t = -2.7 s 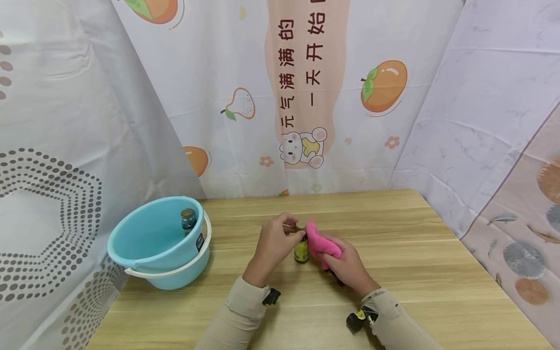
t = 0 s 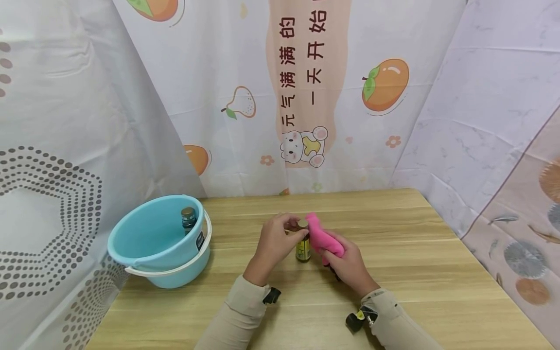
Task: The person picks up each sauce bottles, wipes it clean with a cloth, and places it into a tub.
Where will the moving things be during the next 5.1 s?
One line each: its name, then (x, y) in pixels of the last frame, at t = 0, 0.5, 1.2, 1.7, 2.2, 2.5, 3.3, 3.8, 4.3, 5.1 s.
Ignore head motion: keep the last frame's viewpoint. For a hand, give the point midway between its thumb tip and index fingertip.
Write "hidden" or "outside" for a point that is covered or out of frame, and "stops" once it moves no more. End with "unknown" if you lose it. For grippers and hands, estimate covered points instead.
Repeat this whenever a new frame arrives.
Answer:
small dark sauce bottle with yellow label: (303, 245) (302, 244) (303, 244) (304, 243) (302, 246) (295, 238) (255, 214) (225, 199) (187, 194) (166, 197)
left hand: (303, 227) (300, 227) (303, 225) (307, 226) (304, 226) (292, 217) (241, 188) (205, 170) (163, 165) (143, 172)

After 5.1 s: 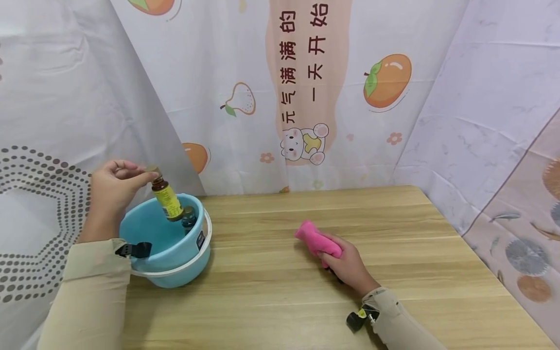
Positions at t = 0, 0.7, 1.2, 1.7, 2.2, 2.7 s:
small dark sauce bottle with yellow label: (165, 196) (168, 213) (173, 222) (171, 221) (168, 228) (169, 232)
pink cloth: (318, 241) (333, 233) (347, 226) (359, 240) (360, 242) (356, 246)
left hand: (141, 172) (149, 190) (156, 202) (151, 200) (148, 207) (151, 214)
right hand: (316, 246) (330, 236) (348, 234) (362, 248) (362, 250) (355, 258)

